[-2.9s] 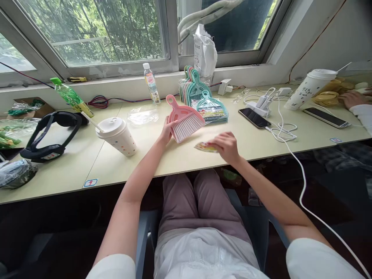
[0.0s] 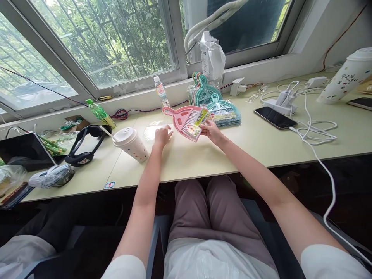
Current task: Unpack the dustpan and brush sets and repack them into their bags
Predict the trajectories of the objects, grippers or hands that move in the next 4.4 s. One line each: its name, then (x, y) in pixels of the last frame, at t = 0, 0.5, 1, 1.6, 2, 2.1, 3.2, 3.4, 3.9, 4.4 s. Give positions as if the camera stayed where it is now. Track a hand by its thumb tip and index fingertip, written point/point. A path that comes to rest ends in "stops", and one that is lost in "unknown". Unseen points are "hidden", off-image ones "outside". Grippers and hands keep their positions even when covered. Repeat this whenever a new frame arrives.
pink dustpan: (186, 122) (189, 119) (189, 121) (189, 124) (191, 123) (188, 124) (188, 119) (190, 119) (191, 116) (194, 113)
pink brush with white bristles: (187, 122) (190, 120) (190, 121) (190, 124) (192, 123) (189, 124) (189, 120) (190, 119) (192, 117) (195, 114)
clear plastic bag: (154, 130) (158, 129) (163, 131) (162, 130) (157, 122) (156, 118) (168, 110) (176, 110) (182, 114) (188, 111)
left hand: (173, 132)/(172, 130) (169, 135)/(175, 132) (170, 136)/(176, 134) (169, 134)/(172, 129) (157, 124)/(162, 119) (157, 124)/(161, 118) (170, 117)/(172, 114) (180, 122)/(182, 117) (188, 127)/(192, 126) (194, 127)/(194, 121)

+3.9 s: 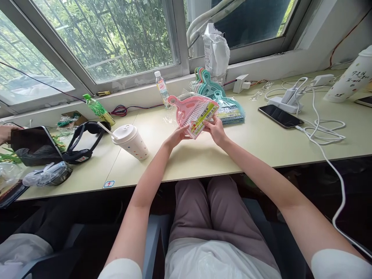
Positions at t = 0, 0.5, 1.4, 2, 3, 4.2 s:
clear plastic bag: (186, 110) (193, 107) (199, 105) (197, 103) (195, 108) (196, 112)
left hand: (190, 124)/(195, 123) (196, 125)/(196, 118) (197, 127)/(195, 122) stops
right hand: (200, 118)/(204, 114) (202, 116)/(206, 111) (217, 109)/(216, 111) (212, 109)/(212, 113) (199, 124)/(205, 117) (201, 122)/(205, 119)

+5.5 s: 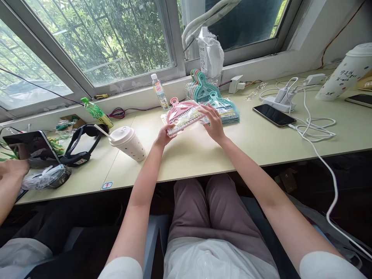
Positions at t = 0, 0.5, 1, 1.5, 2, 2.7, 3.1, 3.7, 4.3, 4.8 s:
pink dustpan: (184, 115) (184, 120) (187, 119) (189, 118) (196, 111) (226, 112) (217, 104) stops
pink brush with white bristles: (185, 116) (185, 120) (187, 120) (189, 119) (196, 113) (226, 114) (217, 105) stops
yellow-green label card: (188, 121) (187, 124) (190, 126) (192, 125) (197, 119) (227, 122) (219, 112) stops
clear plastic bag: (184, 116) (184, 121) (186, 121) (189, 120) (196, 113) (225, 115) (216, 106) stops
left hand: (174, 125)/(175, 124) (174, 127)/(180, 128) (179, 132)/(181, 133) (182, 135)/(185, 129) (188, 132)/(184, 117) (215, 124)/(212, 120) (207, 113)/(200, 107) (217, 115)/(200, 104) (209, 115)/(207, 105) (207, 109)/(202, 104)
right hand: (201, 119)/(196, 112) (204, 116)/(200, 121) (204, 116)/(201, 121) (205, 114)/(204, 107) (209, 113)/(208, 113) (243, 119)/(242, 116) (235, 105)/(234, 102) (237, 106)/(233, 107) (235, 102)/(235, 101) (238, 102)/(236, 102)

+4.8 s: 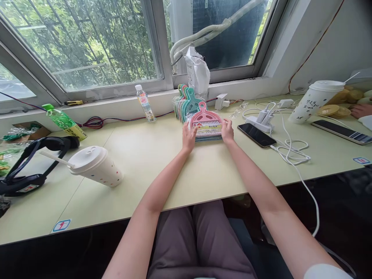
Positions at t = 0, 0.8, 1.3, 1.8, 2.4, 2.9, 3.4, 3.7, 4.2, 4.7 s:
pink dustpan: (205, 122) (206, 124) (206, 123) (178, 133) (180, 130) (178, 136) (189, 139) (189, 134) (199, 121) (198, 119)
pink brush with white bristles: (205, 122) (206, 125) (206, 124) (178, 134) (181, 131) (180, 137) (191, 138) (191, 133) (201, 120) (199, 119)
yellow-green label card: (207, 129) (207, 131) (210, 132) (182, 145) (190, 140) (191, 142) (202, 139) (202, 134) (210, 125) (208, 128)
clear plastic bag: (205, 124) (206, 126) (207, 125) (179, 136) (181, 130) (179, 129) (183, 144) (185, 137) (192, 115) (192, 108)
left hand: (195, 126)/(190, 121) (173, 131)/(176, 129) (180, 130)/(179, 128) (170, 131)/(164, 128) (162, 127)/(174, 126) (151, 133)/(159, 131) (168, 129)/(168, 135) (168, 129)/(164, 126) (180, 139)/(178, 143) (199, 143)/(198, 149)
right hand: (225, 120)/(223, 120) (219, 127)/(224, 127) (226, 116)/(225, 119) (192, 134)/(191, 129) (188, 137)/(191, 135) (187, 140)/(191, 136) (199, 136)/(202, 133) (200, 129)/(204, 129) (211, 119)/(213, 122) (208, 122)/(208, 125)

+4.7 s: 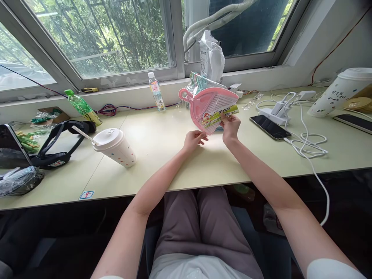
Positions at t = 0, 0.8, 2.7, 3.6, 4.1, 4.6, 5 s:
pink dustpan: (209, 107) (210, 109) hidden (204, 124) (204, 125) (202, 123) (198, 121)
pink brush with white bristles: (211, 107) (212, 109) hidden (204, 125) (207, 125) (206, 124) (201, 121)
yellow-green label card: (220, 115) (220, 116) hidden (268, 126) stops
clear plastic bag: (205, 95) (202, 98) (153, 121) stops

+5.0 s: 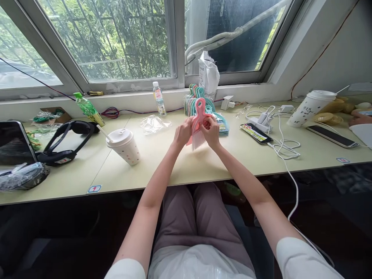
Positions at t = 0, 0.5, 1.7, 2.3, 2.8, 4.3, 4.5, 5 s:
pink dustpan: (196, 126) (165, 117) (195, 153) (198, 157) (200, 155) stops
pink brush with white bristles: (199, 126) (220, 117) (209, 150) (200, 156) (202, 156) stops
left hand: (193, 124)/(195, 118) (156, 120)/(162, 120) (183, 146)/(182, 148) (182, 147)/(185, 146) (182, 149)/(186, 145) (179, 145)/(185, 137) (181, 148)/(187, 140) (184, 149)/(189, 144)
right hand: (200, 122)/(202, 124) (214, 113)/(217, 116) (203, 145)/(205, 144) (191, 150)/(193, 148) stops

